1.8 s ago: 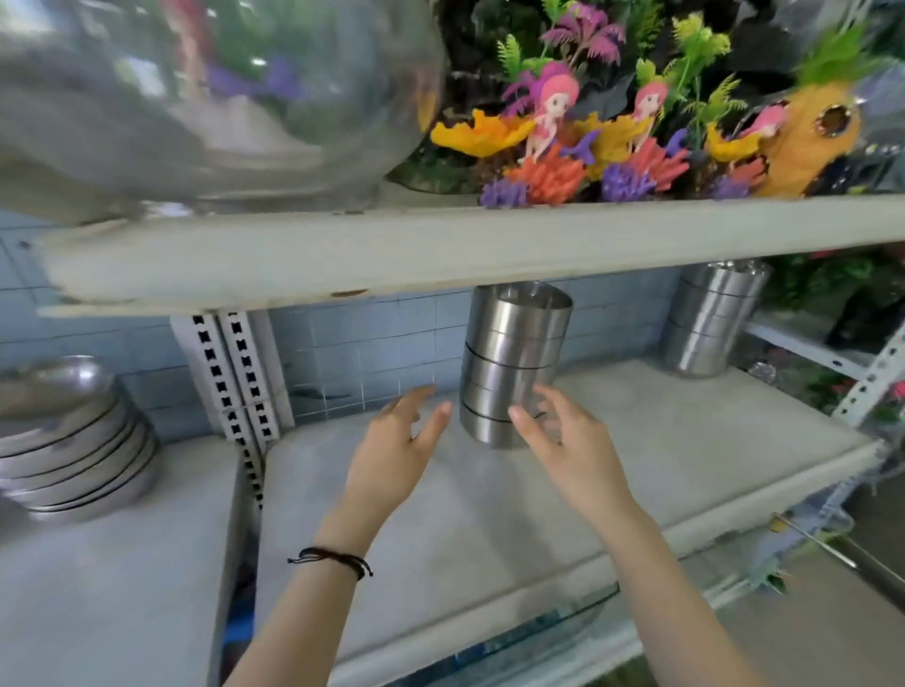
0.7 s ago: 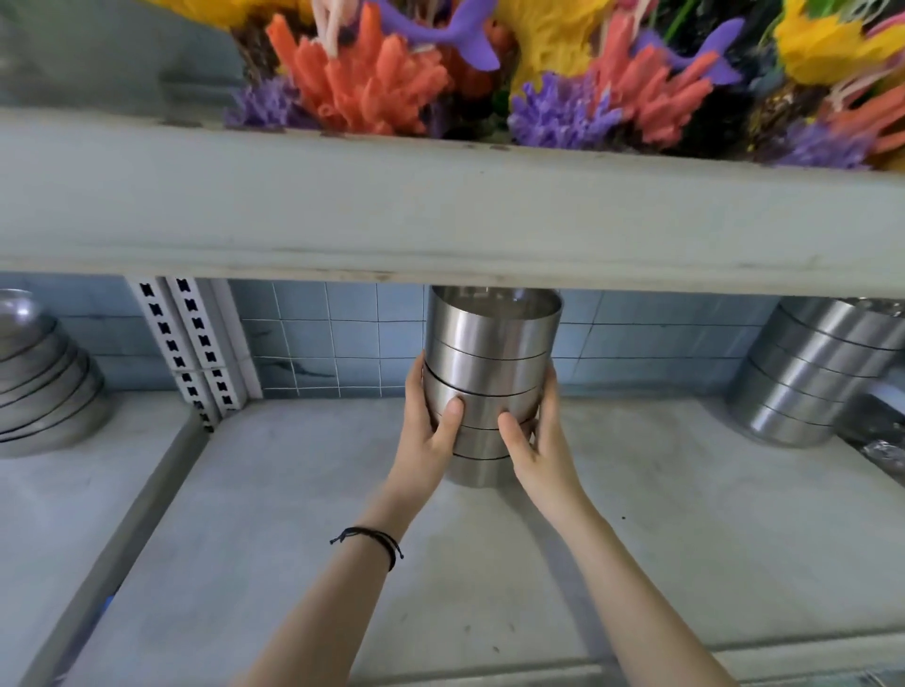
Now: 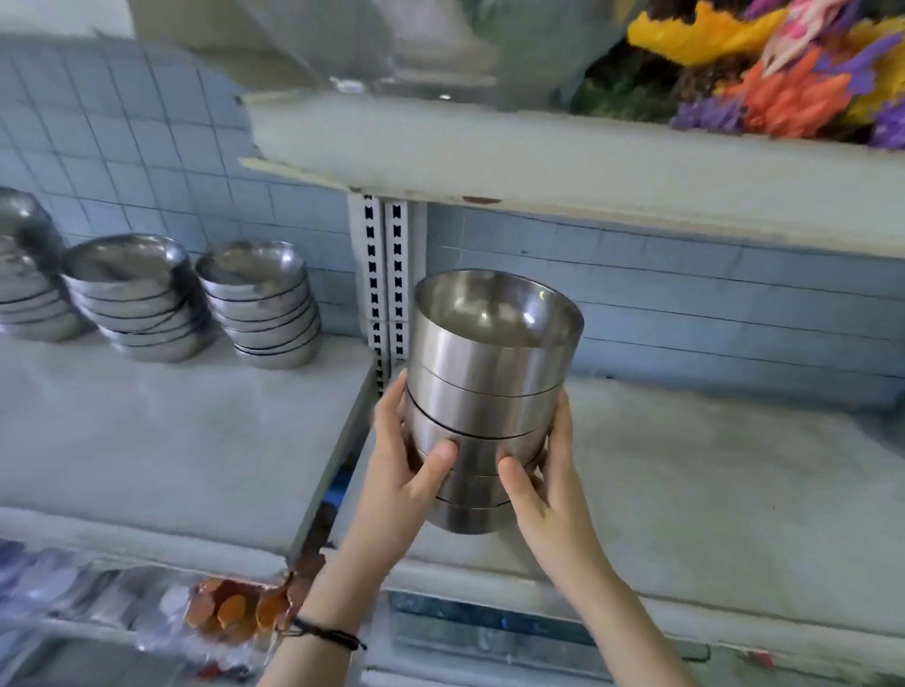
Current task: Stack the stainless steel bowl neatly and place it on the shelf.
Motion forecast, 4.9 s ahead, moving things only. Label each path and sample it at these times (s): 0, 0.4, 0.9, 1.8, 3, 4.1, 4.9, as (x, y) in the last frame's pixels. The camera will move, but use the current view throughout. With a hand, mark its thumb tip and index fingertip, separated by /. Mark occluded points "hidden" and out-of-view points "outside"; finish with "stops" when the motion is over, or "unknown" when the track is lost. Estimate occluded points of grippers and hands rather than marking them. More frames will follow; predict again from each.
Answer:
tall stack of steel bowls: (485, 401) (111, 444) outside outside outside stops
left hand: (457, 433)/(413, 369) (52, 510)/(63, 427) outside outside outside outside (341, 566)/(356, 484)
right hand: (493, 445)/(543, 370) (133, 496)/(264, 389) outside outside outside outside/(26, 382) (378, 576)/(449, 543)

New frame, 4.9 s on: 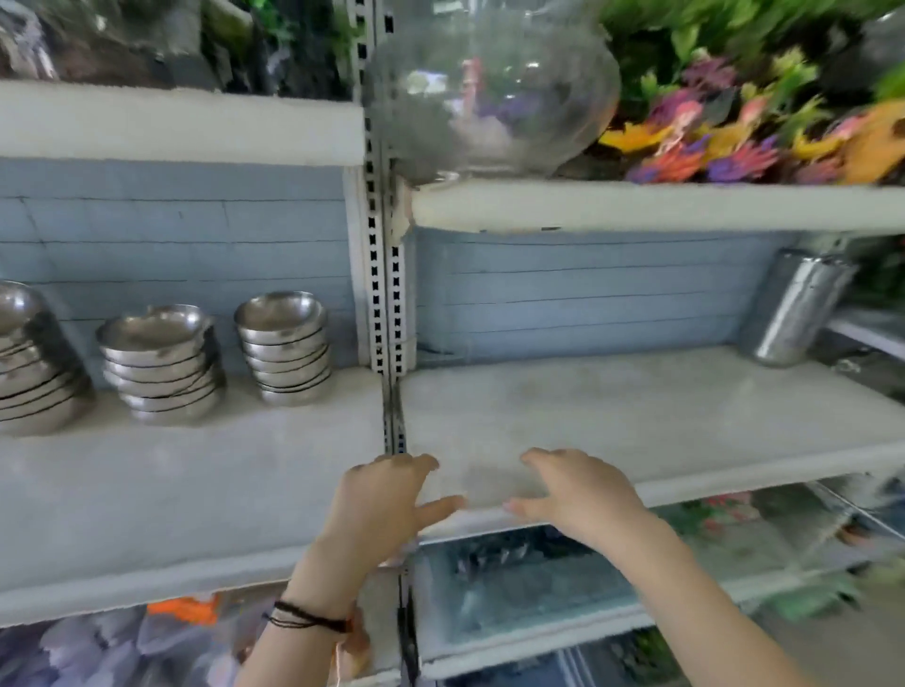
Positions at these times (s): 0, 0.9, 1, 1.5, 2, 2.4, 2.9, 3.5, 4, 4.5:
tall stack of steel bowls: (795, 307) (795, 307) (795, 307) (811, 318) (803, 311) (786, 306) (702, 354) (494, 403) (265, 428) outside
left hand: (472, 497)/(445, 453) (751, 342)/(719, 340) (753, 338)/(727, 331) (803, 297)/(752, 291) (797, 303)/(759, 291) (771, 308)/(757, 288) (714, 373)/(662, 350) (496, 431)/(442, 405) (255, 457)/(159, 433) outside
right hand: (497, 498)/(527, 471) (770, 356)/(774, 346) (791, 345)/(797, 338) (836, 300)/(841, 286) (817, 306)/(832, 288) (811, 303)/(802, 286) (742, 364)/(709, 330) (549, 418)/(506, 358) (297, 444)/(298, 369) outside/(78, 404)

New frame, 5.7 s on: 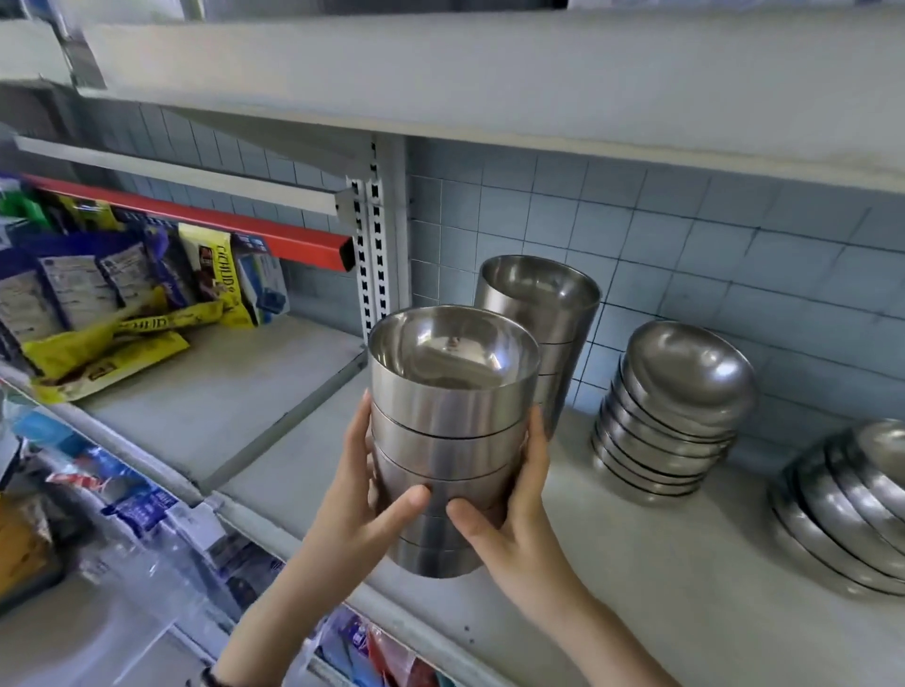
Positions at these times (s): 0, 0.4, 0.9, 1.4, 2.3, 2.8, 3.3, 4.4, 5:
tall stack of steel bowls: (447, 439) (387, 353) (386, 306) (386, 322) (382, 322) (383, 318) (388, 321) stops
left hand: (431, 488)/(374, 388) (368, 389)/(340, 312) (370, 335)/(347, 270) (370, 347)/(350, 287) (371, 305)/(353, 249) (373, 302)/(361, 253) (369, 363)/(347, 299) (354, 421)/(348, 393) (465, 443)/(466, 362)
right hand: (448, 498)/(538, 406) (380, 391)/(465, 332) (373, 335)/(449, 285) (371, 345)/(445, 301) (375, 304)/(441, 270) (372, 298)/(438, 268) (366, 363)/(450, 320) (385, 436)/(434, 402) (536, 514)/(583, 476)

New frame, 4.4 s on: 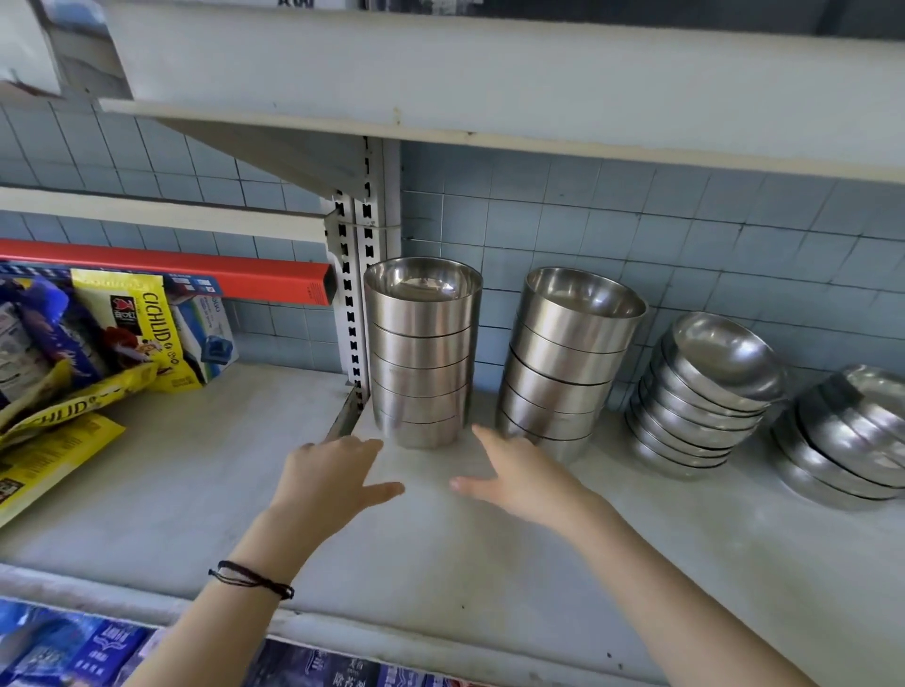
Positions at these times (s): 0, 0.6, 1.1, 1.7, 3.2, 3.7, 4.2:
left hand: (406, 474)/(378, 443) (565, 469)/(538, 386) (590, 362)/(504, 302) (590, 346)/(509, 300) (581, 382)/(519, 318) (576, 373)/(512, 313) (571, 379)/(516, 321)
right hand: (450, 482)/(476, 431) (636, 520)/(651, 470) (605, 371)/(653, 331) (589, 347)/(624, 313) (578, 374)/(616, 322) stops

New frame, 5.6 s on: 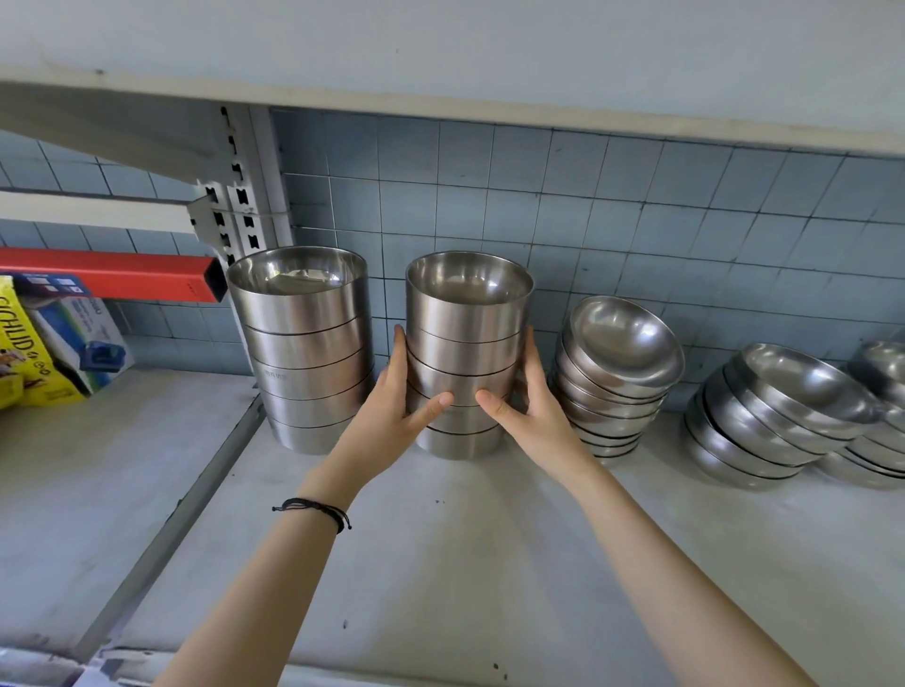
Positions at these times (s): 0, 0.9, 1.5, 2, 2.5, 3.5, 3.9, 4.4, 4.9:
left hand: (460, 389)/(405, 319) (452, 429)/(401, 342) (512, 547)/(486, 474) (625, 445)/(571, 353) (657, 380)/(559, 317) (649, 370)/(555, 312) (642, 378)/(548, 322) (653, 402)/(560, 324) (649, 431)/(570, 333)
right hand: (470, 391)/(520, 324) (466, 412)/(526, 336) (576, 552)/(570, 482) (682, 491)/(682, 429) (651, 388)/(681, 334) (629, 381)/(651, 317) (625, 396)/(644, 329) (631, 407)/(636, 350) (636, 428)/(632, 359)

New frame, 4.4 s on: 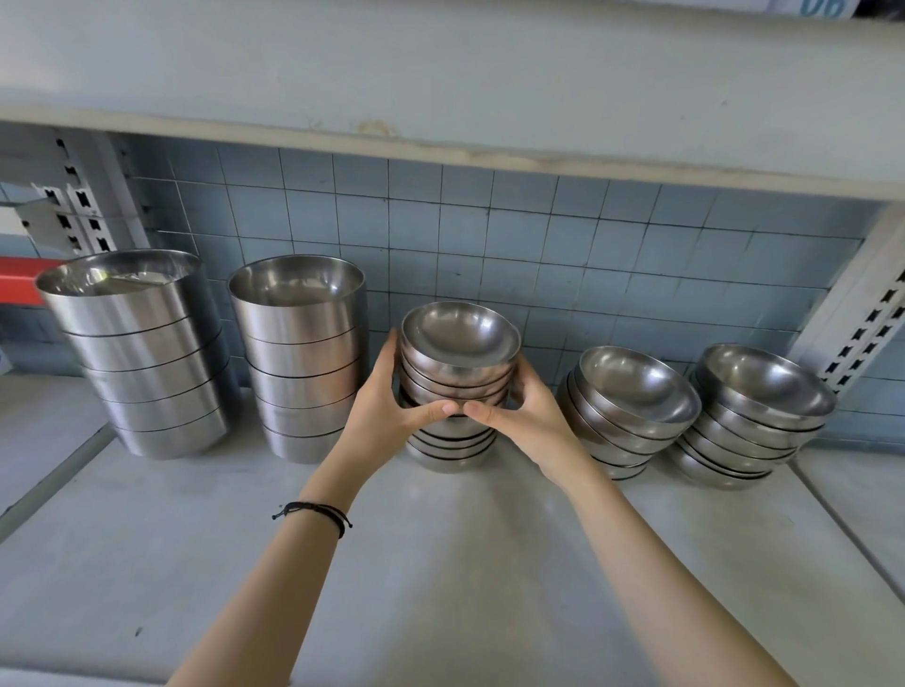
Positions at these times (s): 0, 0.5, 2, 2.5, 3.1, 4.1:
left hand: (465, 403)/(407, 327) (470, 432)/(411, 336) (457, 424)/(406, 327) (450, 431)/(411, 336) (457, 433)/(409, 333) (444, 385)/(426, 351)
right hand: (460, 409)/(485, 352) (458, 429)/(484, 362) (455, 415)/(520, 326) (455, 418)/(522, 325) (458, 400)/(521, 324) (467, 381)/(491, 334)

